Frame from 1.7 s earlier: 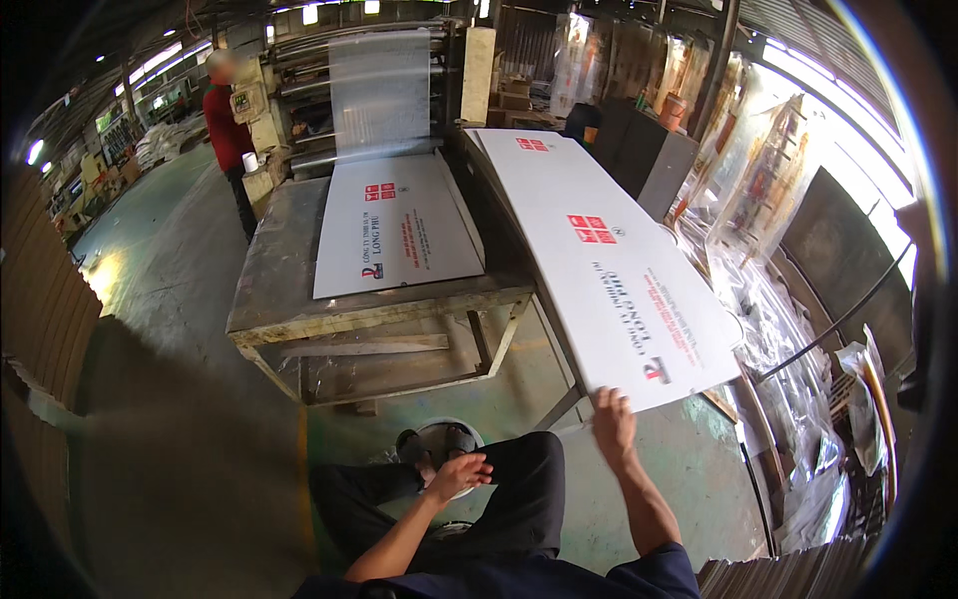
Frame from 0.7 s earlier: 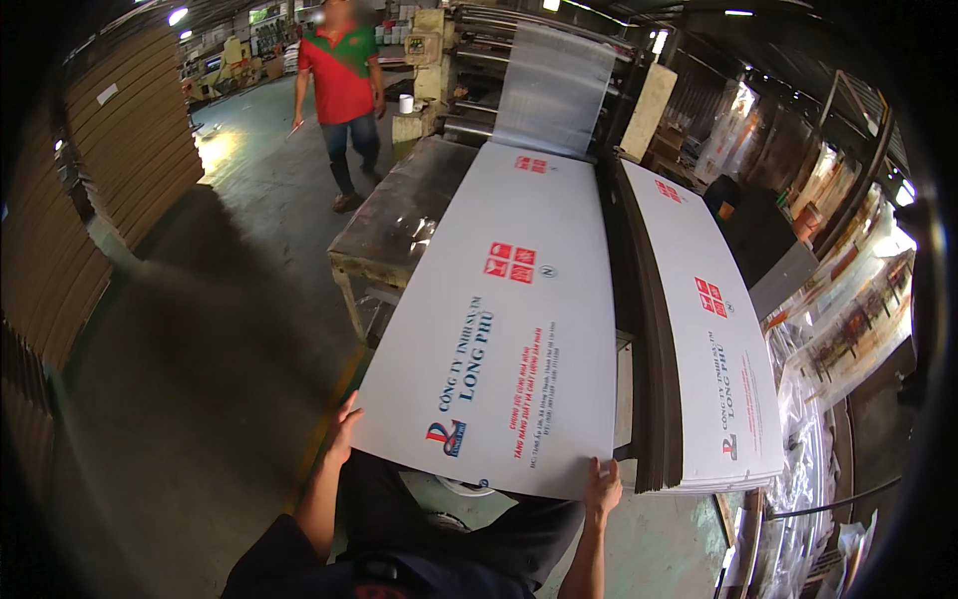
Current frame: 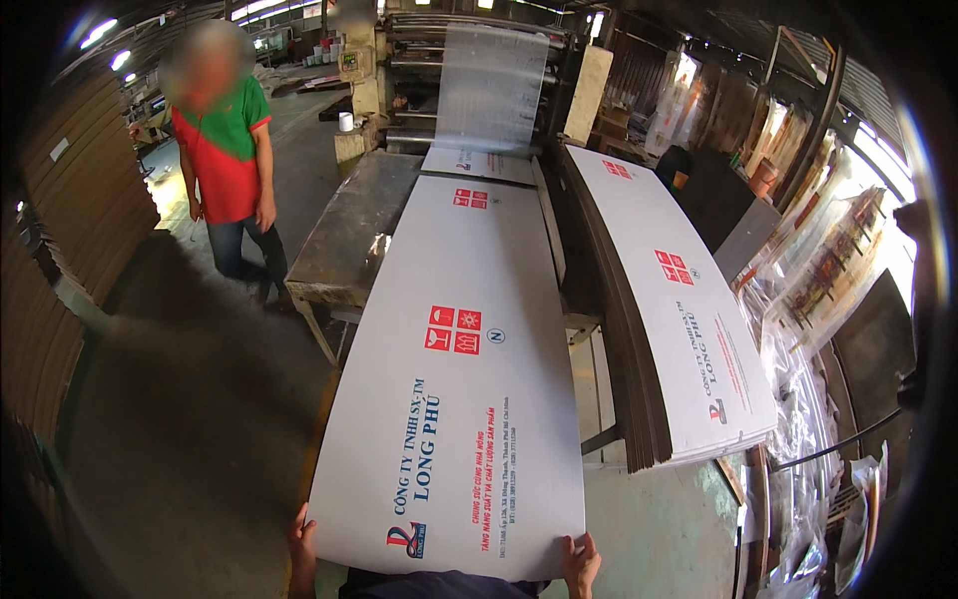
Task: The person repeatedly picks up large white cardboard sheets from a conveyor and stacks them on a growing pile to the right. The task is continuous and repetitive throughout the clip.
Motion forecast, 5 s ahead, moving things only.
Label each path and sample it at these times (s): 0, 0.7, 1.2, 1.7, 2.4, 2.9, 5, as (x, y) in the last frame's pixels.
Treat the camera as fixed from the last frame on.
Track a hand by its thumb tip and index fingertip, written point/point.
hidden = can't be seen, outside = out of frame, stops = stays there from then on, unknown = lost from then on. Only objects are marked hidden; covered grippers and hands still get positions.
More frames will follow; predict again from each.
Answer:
white printed cardboard sheet: (461, 344) (500, 228) (514, 196) (514, 196) (514, 196) hidden hidden
white printed cardboard sheet: (674, 285) (674, 285) (674, 285) (674, 285) (570, 324) (453, 311) (457, 317)
left hand: (313, 524)/(308, 504) (354, 396)/(347, 384) (343, 374)/(348, 378) (493, 495)/(498, 495) (399, 443)/(405, 439) (312, 453)/(304, 429) (422, 547)/(427, 540)
right hand: (565, 539)/(581, 536) (565, 408)/(574, 415) (640, 342)/(657, 331) (665, 447)/(679, 430) (612, 521)/(651, 512) (558, 459)/(584, 439) (643, 513)/(657, 508)

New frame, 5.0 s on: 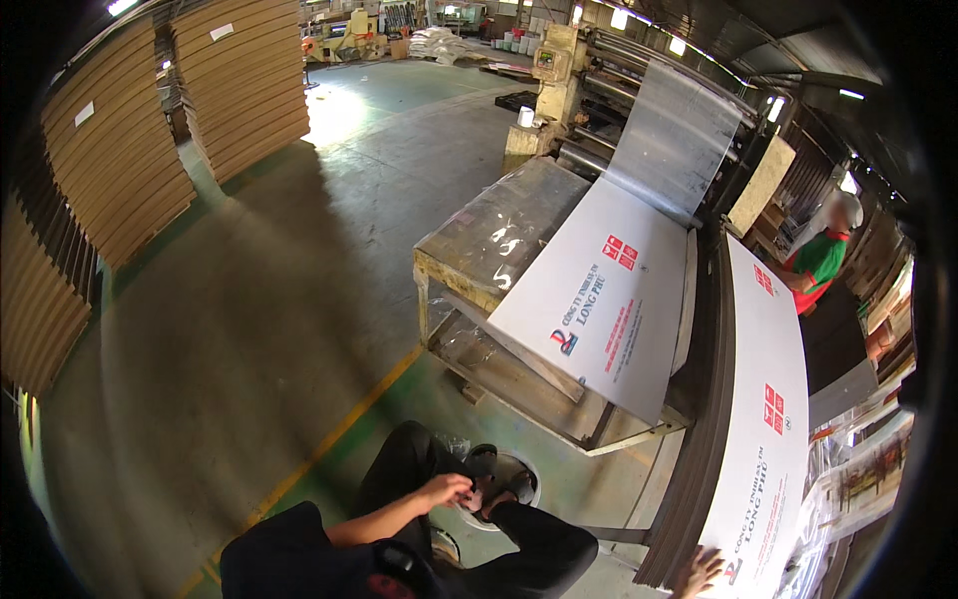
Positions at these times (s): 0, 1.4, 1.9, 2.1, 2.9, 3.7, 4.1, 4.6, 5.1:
white printed cardboard sheet: (766, 419) (828, 508) (751, 434) (677, 408) (681, 299) (714, 284) stops
white printed cardboard sheet: hidden (749, 465) (749, 465) (749, 465) (749, 465) (742, 459) (738, 457) (588, 379) (552, 428)
left hand: (469, 485)/(473, 484) (586, 500)/(582, 491) (357, 454)/(370, 438) (296, 479)/(302, 442) (419, 399)/(420, 375) (495, 486)/(499, 496) (622, 525)/(615, 527) (349, 453)/(357, 425) (271, 497)/(281, 464)
right hand: (698, 553)/(718, 547) outside/(690, 596) outside outside (615, 514)/(620, 513) (651, 574)/(682, 574) outside (586, 588)/outside outside

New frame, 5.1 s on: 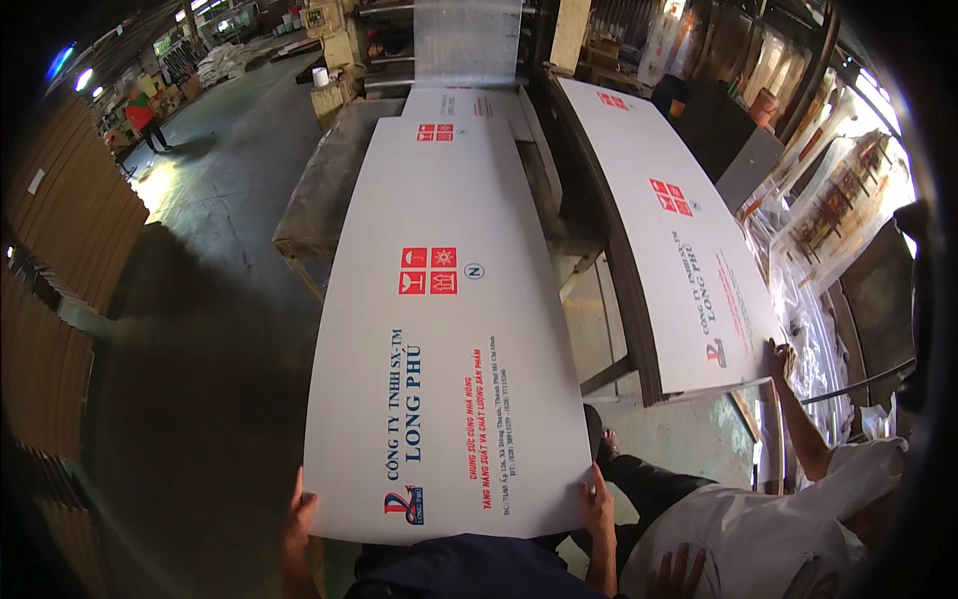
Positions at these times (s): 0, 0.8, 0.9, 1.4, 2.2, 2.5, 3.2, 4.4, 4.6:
white printed cardboard sheet: (442, 297) (463, 233) (460, 221) (442, 157) (497, 147) (497, 147) (497, 147) (497, 147) hidden
white printed cardboard sheet: (674, 220) (674, 220) (674, 220) (674, 220) (679, 238) (595, 258) (449, 282) (461, 234) (468, 206)
left hand: (315, 497)/(305, 469) (342, 421)/(331, 399) (347, 406)/(335, 386) (362, 319)/(350, 304) (579, 367)/(587, 372) (450, 386)/(455, 381) (340, 480)/(315, 438) (341, 403)/(331, 377) (349, 366)/(340, 344)
right hand: (581, 488)/(593, 468) (599, 413)/(609, 399) (595, 396)/(605, 384) (577, 312)/(581, 305) (624, 395)/(630, 371) (669, 452)/(706, 451) (595, 453)/(602, 453) (599, 396)/(604, 406) (593, 360)/(598, 371)

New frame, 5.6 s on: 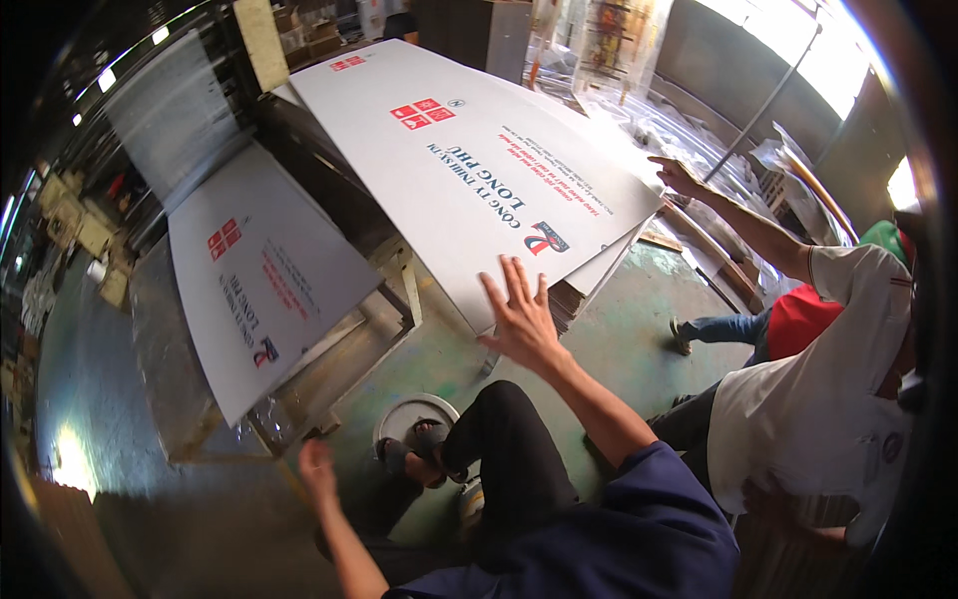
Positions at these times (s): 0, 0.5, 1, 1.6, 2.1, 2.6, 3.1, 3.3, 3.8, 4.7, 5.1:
white printed cardboard sheet: (464, 150) (462, 243) (414, 292) (322, 361) (355, 355) (293, 267) (269, 226) (278, 207) (265, 206) stops
white printed cardboard sheet: hidden hidden hidden hidden hidden hidden hidden hidden (533, 85) (480, 105) (353, 306)
left hand: (324, 450)/(313, 440) (389, 431)/(392, 419) (396, 517)/(387, 492) (403, 565)/(357, 549) (422, 579)/(382, 567) (344, 489)/(314, 479) (283, 420)/(269, 416) (236, 436)/(246, 433) (436, 455)/(436, 449) (480, 225)/(480, 235) (387, 554)/(369, 536)
right hand: (481, 337)/(485, 275) (474, 451)/(454, 421) (637, 325)/(655, 313) (554, 367)/(562, 347) (589, 388)/(595, 373) (509, 315)/(519, 318) (445, 268)/(454, 271) (410, 256)/(424, 235) (580, 273)/(562, 283) (584, 202)/(583, 177) (597, 383)/(620, 334)

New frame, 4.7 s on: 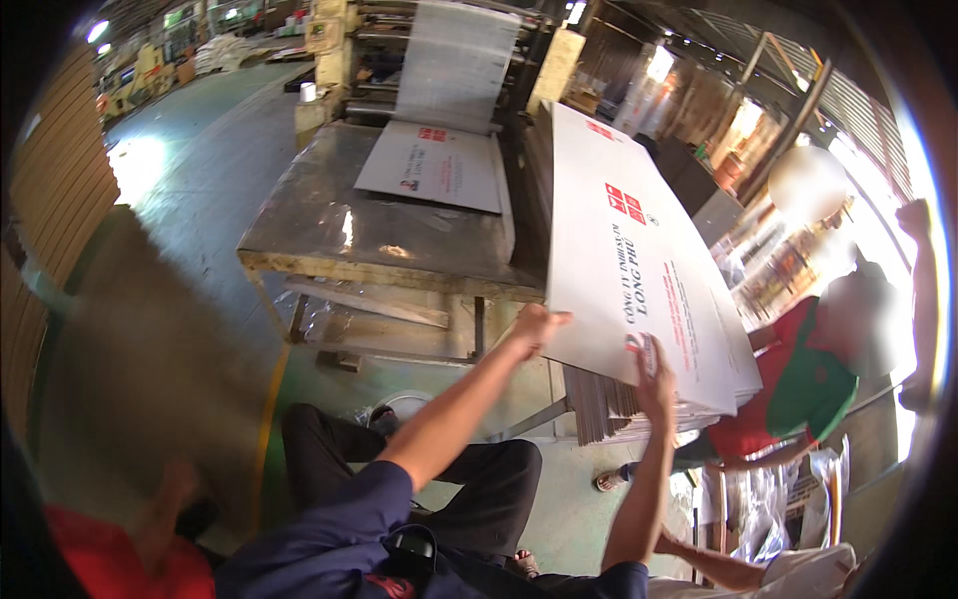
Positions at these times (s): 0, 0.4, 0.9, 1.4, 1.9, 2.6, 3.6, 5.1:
white printed cardboard sheet: (629, 240) (445, 284) (393, 328) (418, 265) (424, 226) (432, 192) hidden hidden
white printed cardboard sheet: hidden (655, 234) (655, 234) (655, 234) (655, 234) (650, 247) (422, 284) (418, 256)
left hand: (562, 314)/(556, 321) (288, 447)/(289, 427) (272, 498)/(262, 464) (297, 403)/(287, 378) (315, 331)/(306, 311) (446, 414)/(451, 407) (292, 442)/(289, 418) (305, 387)/(292, 361)
right hand: (639, 355)/(654, 341) (539, 487)/(586, 471) (517, 512)/(536, 493) (521, 422)/(535, 409) (507, 350)/(521, 342) (602, 390)/(645, 367) (528, 478)/(563, 461) (520, 406)/(532, 404)

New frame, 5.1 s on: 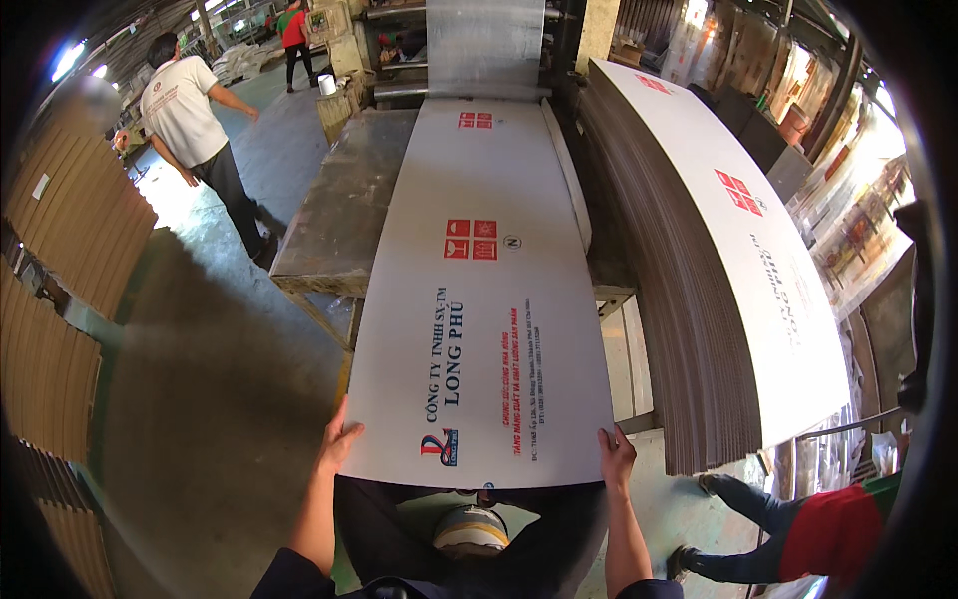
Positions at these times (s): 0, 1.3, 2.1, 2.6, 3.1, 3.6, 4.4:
white printed cardboard sheet: (479, 267) (456, 83) (456, 83) (456, 83) (456, 83) hidden hidden
white printed cardboard sheet: (744, 213) (750, 241) (490, 305) (439, 292) (454, 278) (464, 262) (467, 275)
left hand: (365, 427)/(349, 396) (576, 461)/(585, 444) (348, 488)/(352, 470) (310, 482)/(297, 445) (322, 455)/(309, 420) (380, 377)/(369, 355) (418, 441)/(419, 431)
right hand: (603, 429)/(616, 423) (711, 435)/(724, 395) (659, 511)/(657, 527) (618, 489)/(621, 502) (603, 474)/(606, 488) (561, 384)/(566, 397) (706, 386)/(729, 370)

